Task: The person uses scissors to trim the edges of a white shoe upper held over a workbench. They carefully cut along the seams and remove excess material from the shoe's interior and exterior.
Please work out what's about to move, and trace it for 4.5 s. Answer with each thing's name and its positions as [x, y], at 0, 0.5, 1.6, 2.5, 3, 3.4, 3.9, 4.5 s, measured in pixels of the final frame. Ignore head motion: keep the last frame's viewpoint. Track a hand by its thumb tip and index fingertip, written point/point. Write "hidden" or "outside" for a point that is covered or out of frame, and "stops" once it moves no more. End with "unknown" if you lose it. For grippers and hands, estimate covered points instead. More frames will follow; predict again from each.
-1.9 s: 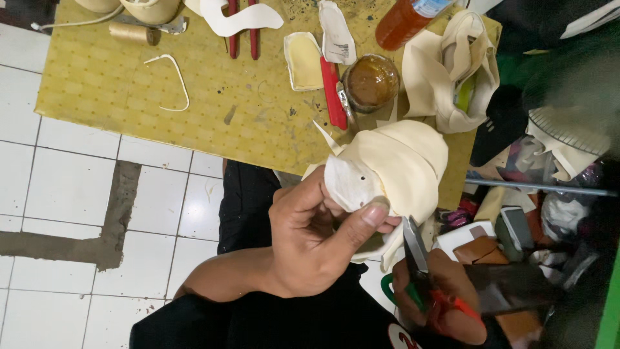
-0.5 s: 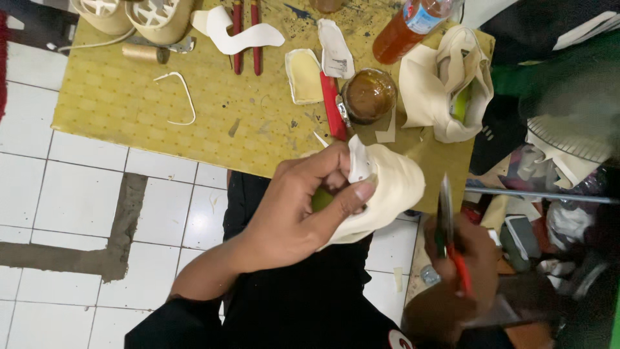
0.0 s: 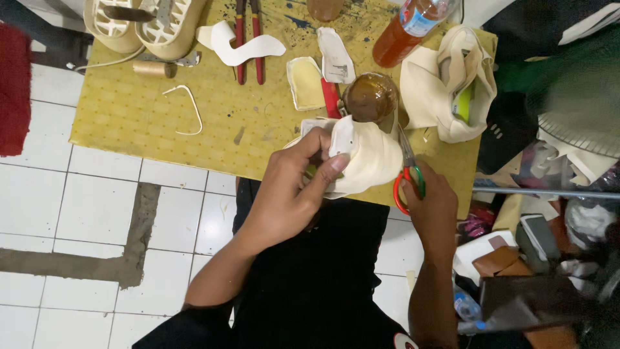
white shoe upper: [351, 158] [354, 174] [331, 179] [333, 198] [322, 192] [319, 195] [319, 195] [321, 185]
left hand: [344, 162]/[332, 173] [348, 195]/[336, 199] [353, 219]/[349, 225] [359, 218]/[348, 225] [351, 218]/[354, 209] [344, 218]/[347, 220] [344, 214]/[343, 216] [337, 212]/[340, 206]
right hand: [406, 189]/[415, 167] [401, 200]/[420, 154] [348, 216]/[358, 207] [361, 211]/[363, 219] [359, 212]/[361, 222] [353, 221]/[360, 227] [355, 217]/[355, 218] [356, 221]/[351, 223]

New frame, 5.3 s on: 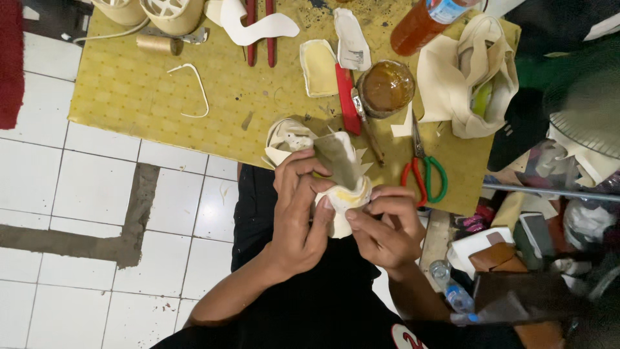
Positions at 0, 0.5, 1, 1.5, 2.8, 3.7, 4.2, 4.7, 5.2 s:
white shoe upper: [327, 174] [319, 175] [318, 179] [317, 174] [330, 170] [339, 184] [339, 182] [331, 182] [327, 180]
left hand: [327, 202]/[337, 201] [339, 211]/[327, 199] [331, 207]/[321, 207] [327, 205]/[323, 201] [334, 206]/[326, 205] [345, 214]/[342, 209] [347, 213]/[339, 202] [340, 216]/[333, 213] [334, 217]/[325, 213]
right hand: [352, 220]/[349, 221] [348, 209]/[350, 211] [346, 223]/[347, 231] [339, 209]/[347, 213] [340, 236]/[333, 218] [349, 213]/[351, 216] [349, 214]/[344, 213] [348, 208]/[344, 210] [344, 216]/[340, 206]

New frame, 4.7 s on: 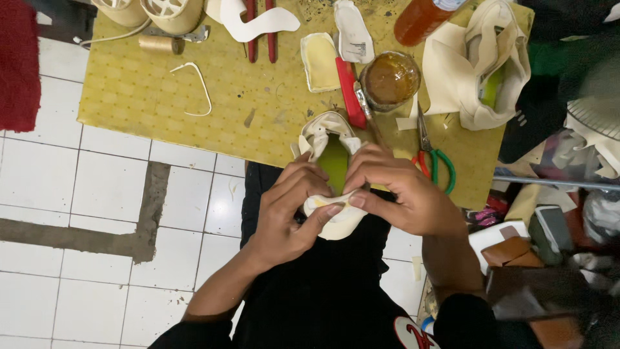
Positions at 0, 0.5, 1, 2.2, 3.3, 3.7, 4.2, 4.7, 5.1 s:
white shoe upper: [332, 176] [329, 174] [332, 176] [345, 189] [354, 192] [349, 193] [342, 194] [345, 195] [341, 178]
left hand: [342, 210]/[334, 207] [335, 211]/[327, 207] [339, 209]/[329, 206] [353, 205]/[345, 209] [342, 207]/[346, 209] [334, 201]/[341, 203] [347, 225]/[326, 203] [351, 218]/[346, 202] [340, 216]/[327, 196]
right hand: [349, 203]/[346, 204] [346, 210]/[342, 200] [349, 209]/[350, 204] [375, 205]/[375, 203] [392, 198]/[384, 198] [387, 191]/[377, 192] [377, 190]/[364, 193] [366, 215]/[368, 193] [414, 170]/[420, 117]

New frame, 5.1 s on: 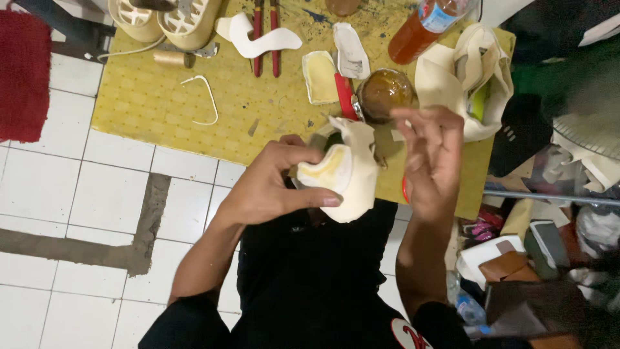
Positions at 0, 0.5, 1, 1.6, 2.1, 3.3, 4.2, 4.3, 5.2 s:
white shoe upper: [341, 173] [357, 129] [335, 144] [333, 157] [340, 156] [342, 139] [360, 144] [361, 144] [376, 158]
left hand: [340, 208]/[328, 190] [359, 237]/[339, 216] [345, 192]/[356, 189] [338, 174]/[350, 183] [345, 175]/[336, 185] [344, 181]/[357, 159] [368, 190]/[361, 184] [371, 185]/[361, 181] [403, 183]/[387, 176]
right hand: [409, 165]/[414, 118] [390, 210]/[391, 150] [381, 199]/[382, 158] [354, 197]/[354, 173] [346, 203]/[352, 192] [346, 204]/[347, 197] [366, 203]/[372, 196] [366, 201]/[374, 195] [388, 206]/[389, 203]

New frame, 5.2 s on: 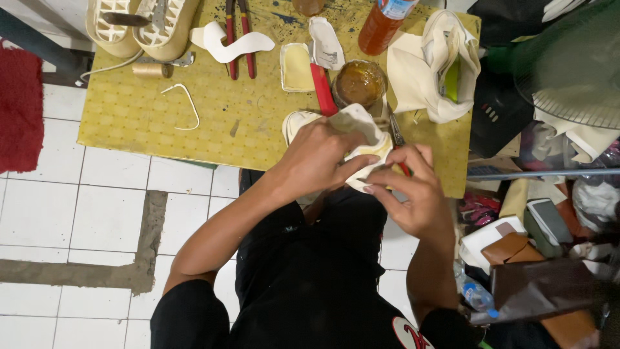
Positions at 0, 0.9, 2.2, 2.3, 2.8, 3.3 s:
white shoe upper: [351, 145] [348, 153] [335, 234] [334, 232] [372, 207] [338, 192]
left hand: [377, 165]/[363, 161] [359, 190]/[357, 182] [337, 290]/[339, 284] [343, 302]/[338, 297] [354, 285]/[341, 278] [332, 226]/[328, 235]
right hand: [369, 191]/[369, 188] [373, 188]/[377, 182] [398, 295]/[372, 205] [405, 253]/[383, 198] [395, 220]/[392, 185] [359, 208]/[370, 177]

